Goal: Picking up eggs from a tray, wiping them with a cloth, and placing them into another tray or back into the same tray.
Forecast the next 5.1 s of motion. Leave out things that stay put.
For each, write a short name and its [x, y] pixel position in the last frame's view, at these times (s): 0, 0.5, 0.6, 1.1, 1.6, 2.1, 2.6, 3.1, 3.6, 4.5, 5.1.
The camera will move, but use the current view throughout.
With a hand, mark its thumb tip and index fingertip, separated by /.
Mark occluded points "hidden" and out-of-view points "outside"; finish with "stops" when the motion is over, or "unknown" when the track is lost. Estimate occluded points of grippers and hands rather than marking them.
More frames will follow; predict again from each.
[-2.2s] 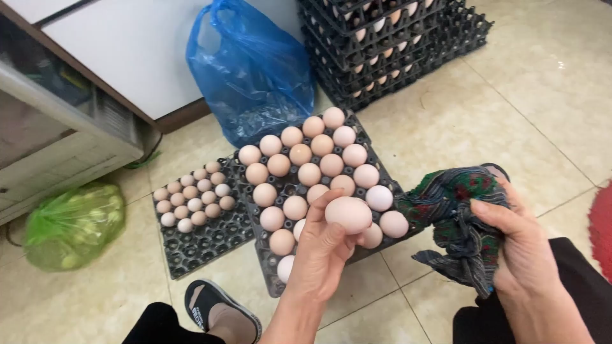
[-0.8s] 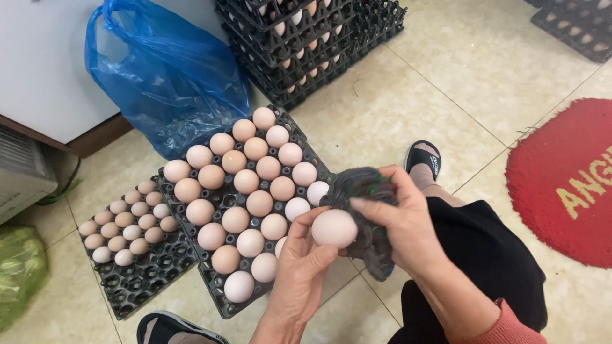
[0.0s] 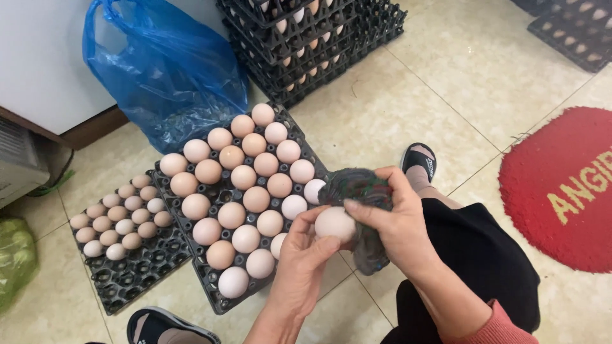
dark patterned cloth: [363, 205] [365, 205] [373, 203] [382, 195] [431, 188] [425, 188] [418, 189] [413, 190] [417, 193] [411, 197] [361, 196]
pale pink egg: [335, 225] [339, 224] [336, 223] [334, 223] [257, 194] [228, 189] [224, 192] [220, 197] stops
light peach egg: [244, 177] [244, 177] [244, 177] [244, 177] [244, 177] [244, 177] [250, 183] [264, 199] [252, 174] [247, 179] [244, 183]
pinkish tan egg: [266, 164] [266, 164] [266, 164] [266, 164] [266, 164] [266, 164] [266, 164] [266, 164] [266, 164] [269, 165] [324, 204]
left hand: [336, 242]/[330, 210] [340, 242]/[334, 209] [339, 243]/[329, 207] [346, 246]/[328, 208] [274, 210]/[249, 184] [248, 191]/[247, 166] [242, 195]/[245, 165] [239, 185]/[278, 196] [255, 186]/[259, 158] [260, 181]/[255, 154] [313, 209]/[320, 194]
right hand: [352, 207]/[365, 184] [358, 198]/[368, 176] [373, 196]/[383, 175] [377, 190]/[389, 164] [443, 182]/[465, 152] [435, 184]/[452, 152] [434, 179]/[439, 150] [430, 175]/[434, 154] [430, 179]/[434, 156] [424, 187]/[426, 159] [359, 210]/[370, 170]

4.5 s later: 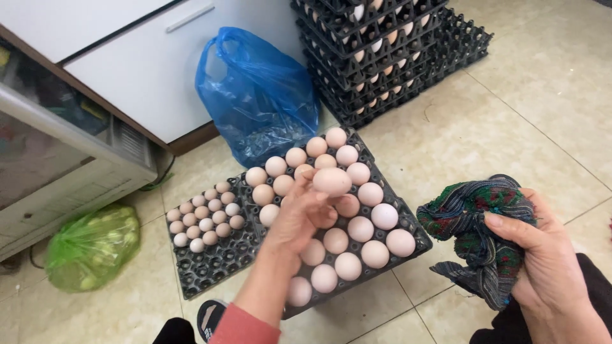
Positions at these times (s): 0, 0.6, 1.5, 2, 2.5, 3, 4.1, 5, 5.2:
dark patterned cloth: [478, 229] [422, 221] [413, 224] [412, 222] [411, 228] [428, 226] [488, 230] [494, 232] [482, 231]
pinkish tan egg: [332, 182] [383, 225] [383, 234] [381, 232] [381, 238] [385, 236] [330, 181] hidden hidden
pale pink egg: [358, 173] [358, 173] [358, 173] [358, 173] [358, 173] [358, 173] [358, 173] [354, 172] [345, 186]
left hand: [321, 195]/[319, 169] [370, 228]/[378, 214] [375, 235]/[378, 222] [374, 235]/[377, 224] [374, 239]/[379, 224] [375, 242]/[379, 215] [336, 191]/[327, 168] [343, 171]/[341, 164] [327, 173]/[352, 181]
right hand: [496, 220]/[501, 191] [418, 235]/[434, 196] [408, 222]/[422, 201] [408, 230]/[423, 205] [405, 228]/[420, 208] [429, 215]/[443, 196] [513, 218]/[516, 195] [520, 227]/[518, 188] [506, 221]/[505, 189]

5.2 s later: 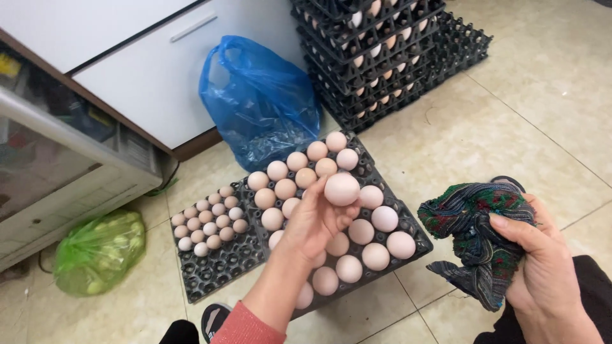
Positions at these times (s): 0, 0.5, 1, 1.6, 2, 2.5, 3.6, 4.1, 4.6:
dark patterned cloth: [478, 232] [478, 233] [483, 235] [491, 237] [490, 235] [482, 234] stops
pale pink egg: [341, 189] [347, 208] [357, 179] [361, 175] stops
pale pink egg: [370, 197] [370, 197] [370, 197] [372, 195] [366, 194] [357, 214] [372, 195] stops
light brown egg: [343, 208] [343, 208] [343, 208] hidden hidden hidden [347, 207] [340, 206] [332, 218]
left hand: [324, 177]/[349, 185] [333, 192]/[354, 191] [359, 191]/[358, 166] [366, 205]/[367, 191] [360, 204]/[358, 182] [361, 232]/[352, 195] [340, 220]/[345, 202] [330, 218]/[330, 194] [326, 220]/[338, 197]
right hand: [501, 222]/[499, 191] [498, 221]/[499, 189] [502, 226]/[505, 190] [515, 229]/[520, 203] [513, 228]/[521, 206] [502, 225]/[505, 188] [508, 228]/[514, 203] [505, 229]/[507, 199] [506, 229]/[507, 192]

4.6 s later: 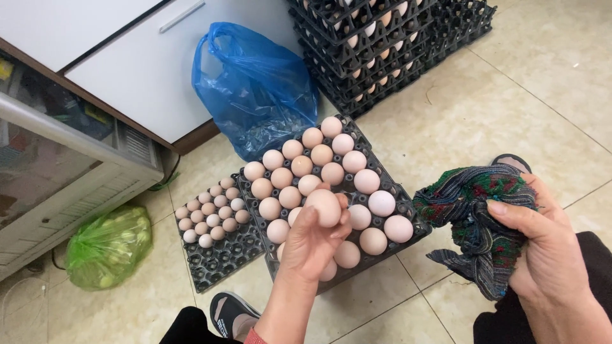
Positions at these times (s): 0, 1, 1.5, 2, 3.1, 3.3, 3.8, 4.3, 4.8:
dark patterned cloth: [476, 220] [473, 223] [471, 220] [469, 219] [458, 220] [457, 218] [457, 217] [453, 216] [452, 214]
light brown egg: [322, 207] [340, 190] stops
light peach egg: hidden hidden hidden hidden hidden hidden [301, 215] [291, 206] [297, 212]
left hand: [315, 210]/[328, 186] [348, 205]/[339, 177] [316, 213]/[317, 193] [308, 207]/[305, 190] [322, 220]/[316, 192] [320, 220]/[318, 190] [294, 230]/[297, 206] [283, 215]/[284, 198] [310, 228]/[282, 183]
right hand: [499, 209]/[500, 170] [492, 213]/[494, 177] [494, 210]/[497, 178] [489, 208]/[489, 170] [473, 207]/[474, 168] [474, 207]/[474, 165] [475, 208]/[475, 171] [469, 205]/[467, 168] [470, 205]/[469, 165]

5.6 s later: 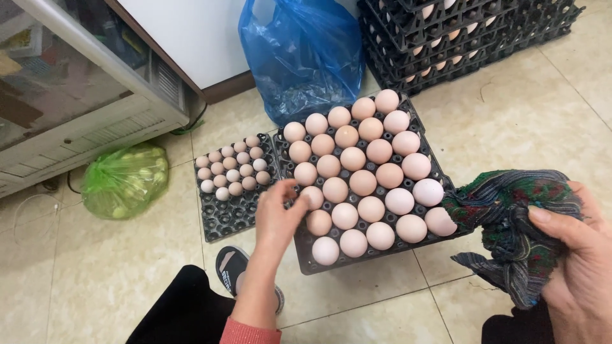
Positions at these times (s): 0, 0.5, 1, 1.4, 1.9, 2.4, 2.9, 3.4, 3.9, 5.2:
dark patterned cloth: [511, 227] [506, 225] [505, 223] [502, 226] [506, 225] [506, 222] [504, 223] [497, 224] [418, 227] [496, 217]
pale pink egg: [311, 198] [303, 195] [306, 212] [311, 195] stops
light brown egg: [318, 222] [318, 222] [318, 222] [318, 222] [321, 223] [311, 218] [314, 225] [314, 223] [379, 227] [322, 217]
left hand: [305, 201]/[296, 185] [306, 210]/[291, 180] [292, 213]/[300, 175] [323, 200]/[312, 180] [331, 228]/[311, 209] [311, 230]/[304, 208] [313, 233]/[305, 196] [326, 240]/[309, 204] [390, 249]/[377, 211] [328, 223]/[317, 204]
right hand: [539, 218]/[543, 186] [533, 217]/[536, 180] [531, 215]/[536, 182] [529, 216]/[533, 183] [533, 218]/[536, 182] [531, 213]/[535, 181] [529, 215]/[532, 182] [522, 216]/[528, 189] [411, 239]/[422, 199] [516, 205]/[529, 182]

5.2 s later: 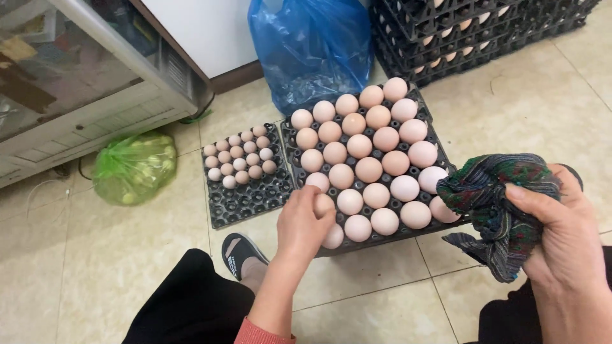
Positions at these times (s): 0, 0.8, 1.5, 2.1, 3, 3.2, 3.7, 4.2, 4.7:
dark patterned cloth: [497, 206] [502, 210] [491, 213] [495, 217] [493, 218] [493, 220] [499, 221] [524, 225] [521, 226]
light peach egg: [376, 195] [376, 195] [376, 195] [376, 195] [368, 200] [368, 203] [362, 202] [373, 200] hidden
left hand: [328, 212]/[318, 193] [334, 197]/[336, 186] [353, 220]/[341, 179] [363, 212]/[370, 189] [366, 201]/[367, 179] [373, 217]/[371, 180] [348, 178]/[364, 174] [395, 207]/[404, 185] [388, 200]/[393, 179]
right hand: [518, 194]/[532, 172] [519, 199]/[531, 175] [509, 203]/[518, 180] [508, 205]/[517, 182] [503, 208]/[515, 188] [504, 209]/[514, 187] [511, 211]/[523, 188] [539, 216]/[556, 193] [535, 219]/[552, 194]

